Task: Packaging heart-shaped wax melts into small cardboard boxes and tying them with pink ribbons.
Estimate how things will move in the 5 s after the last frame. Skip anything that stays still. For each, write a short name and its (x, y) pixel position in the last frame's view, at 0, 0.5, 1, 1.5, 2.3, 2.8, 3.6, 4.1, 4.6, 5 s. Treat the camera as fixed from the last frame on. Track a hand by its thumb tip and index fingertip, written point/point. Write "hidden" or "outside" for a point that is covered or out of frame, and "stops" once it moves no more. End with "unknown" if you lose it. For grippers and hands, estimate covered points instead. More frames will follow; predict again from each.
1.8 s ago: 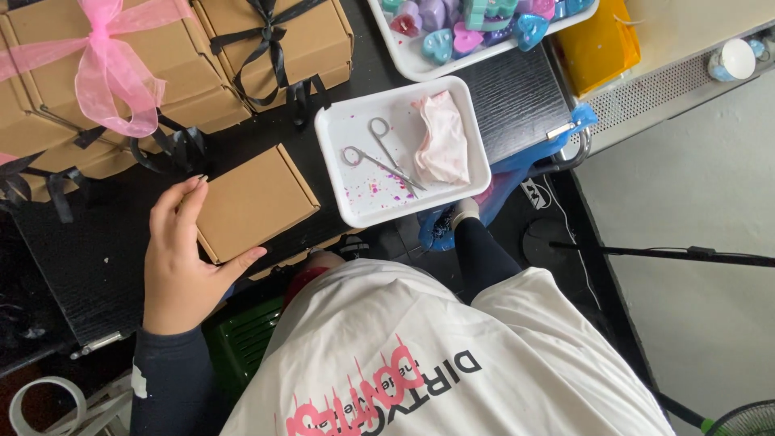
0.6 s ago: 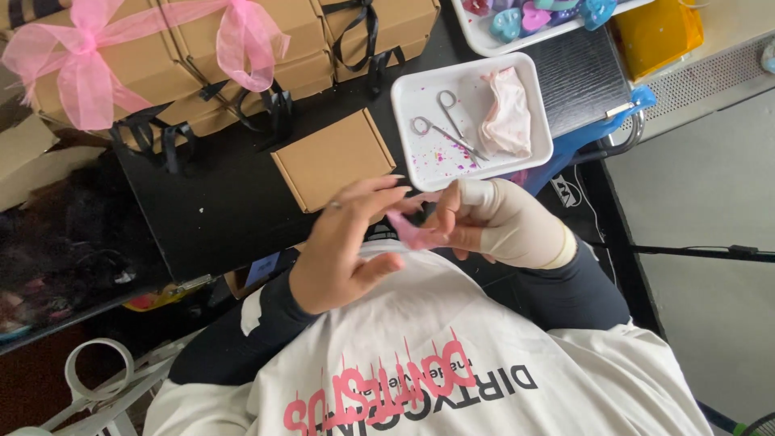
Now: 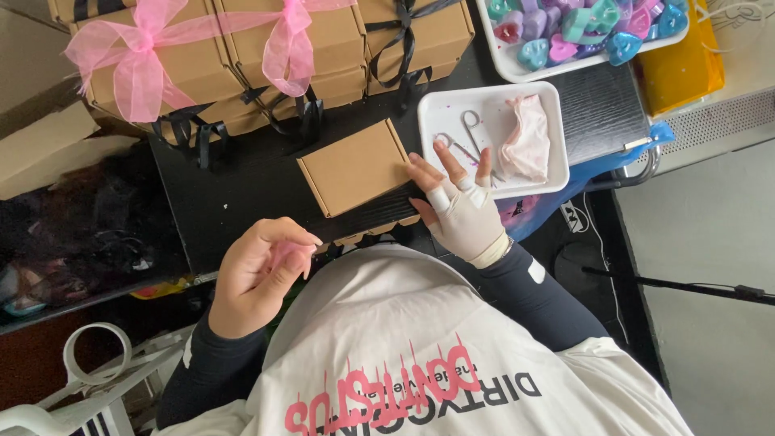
small cardboard box: (355, 167) (355, 167) (355, 167) (355, 167) (357, 163) (378, 156) (374, 204) (363, 232) (322, 265) (348, 215)
pink organza ribbon: (291, 256) (337, 252) (262, 282) (376, 262) (340, 291) (163, 354) (222, 280) (210, 260) (390, 218) (393, 186)
small white tray with scissors and cloth: (493, 139) (571, 130) (566, 124) stops
left hand: (302, 255)/(310, 240) (342, 254)/(359, 244) (388, 253)/(388, 245) (342, 258)/(336, 245) (321, 284)/(341, 277) (342, 237)/(341, 232) (332, 212)/(349, 221) (322, 231)/(339, 217) (293, 267)/(319, 230) (328, 208)/(337, 202)
right hand: (419, 200)/(410, 168) (511, 174)/(497, 145) (418, 248)/(400, 185) (409, 253)/(384, 216) (383, 197)/(362, 118) (383, 208)/(411, 118) (414, 190)/(381, 185) (381, 222)/(345, 188) (408, 223)/(377, 194) (414, 176)/(414, 204)

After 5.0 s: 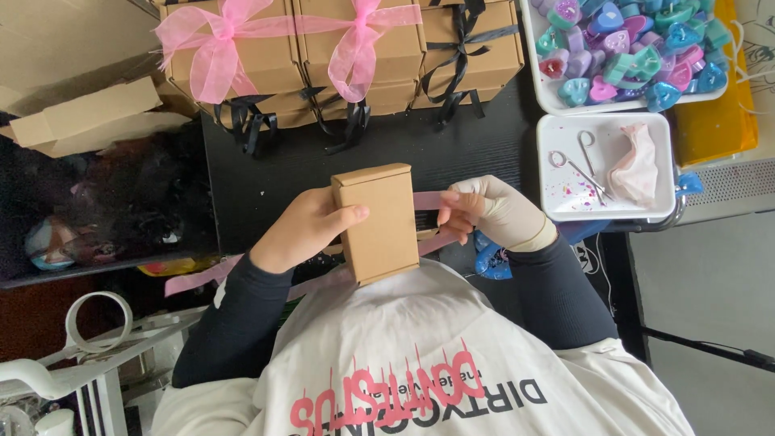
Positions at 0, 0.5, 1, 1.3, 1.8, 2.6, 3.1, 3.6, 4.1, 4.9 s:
small cardboard box: (378, 223) (375, 196) (378, 197) (378, 197) (399, 217) (397, 217) (407, 217) (417, 217) (410, 216) (412, 189)
pink organza ribbon: (427, 201) (429, 185) (431, 198) (303, 183) (462, 200) (470, 185) (423, 241) (369, 217) (365, 223) (403, 181)
left hand: (363, 213)/(370, 208) (361, 173)/(333, 168) (325, 187)/(319, 141) (437, 211)/(458, 156) (440, 231)/(454, 149) (415, 249)/(433, 180) (419, 217)/(427, 166) (417, 187)/(412, 126) (409, 189)/(378, 131) (381, 197)/(380, 150)
right hand: (449, 195)/(444, 221) (454, 180)/(442, 195) (465, 196)/(443, 174) (430, 223)/(414, 180) (485, 172)/(454, 170) (519, 164)/(498, 147) (446, 216)/(417, 144) (413, 157)/(420, 145) (391, 175)/(392, 135) (439, 177)/(435, 163)

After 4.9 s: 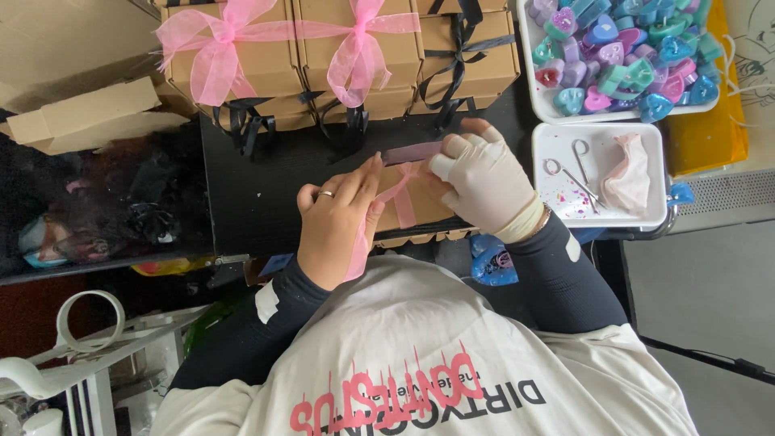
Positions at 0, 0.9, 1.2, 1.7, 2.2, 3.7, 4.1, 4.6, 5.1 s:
small cardboard box: (409, 196) (414, 206) (418, 210) (414, 209) (401, 218) (460, 248) (398, 235) (389, 247) (381, 225)
pink organza ribbon: (401, 189) (433, 217) (444, 220) (425, 218) (400, 223) (466, 245) (396, 233) (385, 244) (379, 224)
left hand: (379, 204)/(379, 158) (385, 205)/(394, 170) (385, 206)/(400, 179) (379, 201)/(387, 165) (369, 198)/(381, 163) (343, 236)/(385, 244) (334, 216)/(389, 216) (330, 210)/(412, 210) (350, 191)/(359, 200)
right hand: (436, 185)/(432, 171) (490, 260)/(515, 251) (499, 249)/(529, 249) (469, 228)/(488, 251) (446, 256)/(437, 249) (526, 249)/(541, 248) (471, 237)/(480, 244) (462, 261)/(395, 214) (439, 234)/(466, 243)

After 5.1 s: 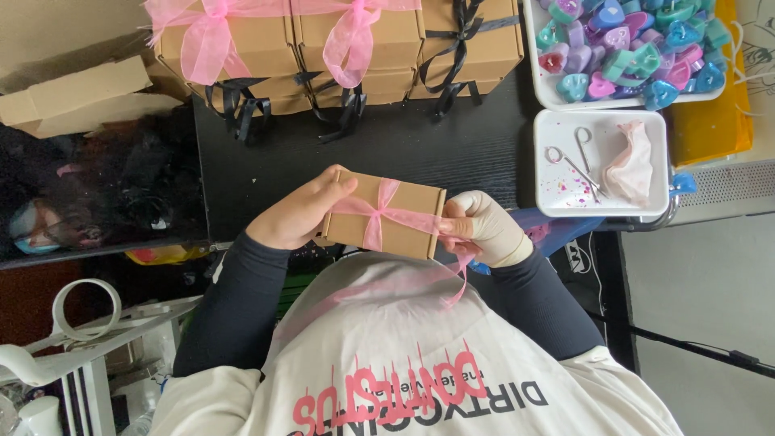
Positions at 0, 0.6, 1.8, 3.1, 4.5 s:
small cardboard box: (381, 214) (386, 193) (413, 197) stops
pink organza ribbon: (379, 213) (424, 211) (380, 183) (400, 198) (415, 187)
left hand: (350, 179)/(359, 188) (380, 181)/(347, 158) (240, 159)/(257, 103) (359, 185)/(375, 161) (404, 191)/(407, 154)
right hand: (440, 225)/(467, 234) (440, 194)/(449, 212) (459, 205)/(442, 210) (460, 220)/(467, 235) (430, 223)/(449, 217)

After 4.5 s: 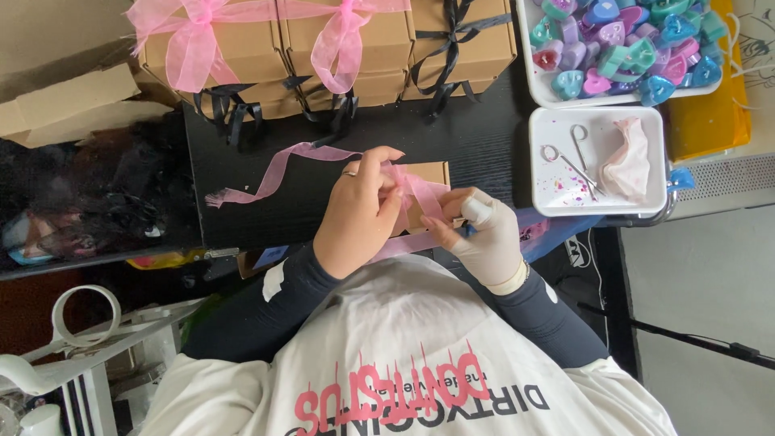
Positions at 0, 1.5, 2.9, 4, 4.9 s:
small cardboard box: (419, 196) (406, 188) (392, 212) stops
pink organza ribbon: (409, 188) (424, 214) (389, 194) (423, 187) (397, 221)
left hand: (399, 192)/(400, 155) (410, 193)/(438, 158) (325, 242)/(324, 245) (400, 234)/(384, 231) (335, 233)/(318, 236)
right hand: (426, 224)/(444, 218) (465, 226)/(462, 236) (429, 180)/(434, 171) (539, 170)/(492, 199) (416, 207)/(421, 195)

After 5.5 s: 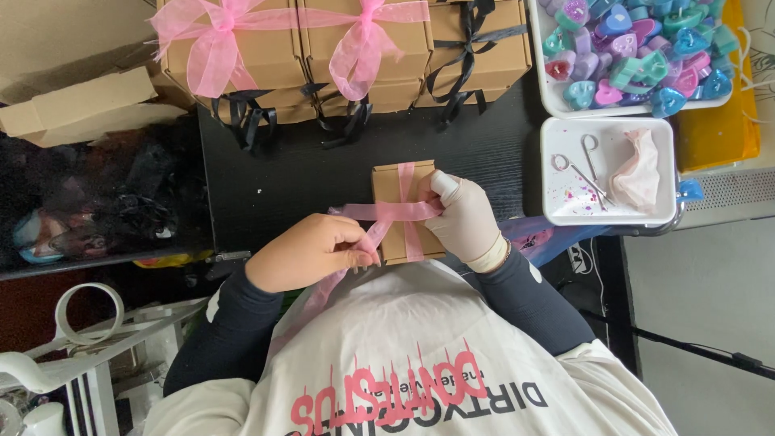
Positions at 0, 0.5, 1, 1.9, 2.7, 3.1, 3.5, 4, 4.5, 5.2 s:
pink organza ribbon: (397, 213) (411, 205) (401, 216) (419, 203) (409, 202) (413, 209) (404, 208) (407, 211) (408, 215) (406, 209)
left hand: (370, 266)/(368, 262) (404, 224)/(416, 211) (395, 224)/(402, 219) (394, 212)/(409, 201) (398, 214)/(414, 200) (400, 210)/(403, 198) (392, 205)/(407, 159) (398, 208)/(412, 205) (400, 215)/(418, 210) (403, 220)/(392, 198)
right hand: (423, 209)/(427, 201) (425, 209)/(436, 205) (491, 138)/(456, 190) (593, 214)/(514, 257) (422, 208)/(428, 183) (455, 203)/(455, 180) (398, 242)/(423, 226) (420, 204)/(435, 188) (414, 214)/(438, 200) (422, 207)/(435, 206)

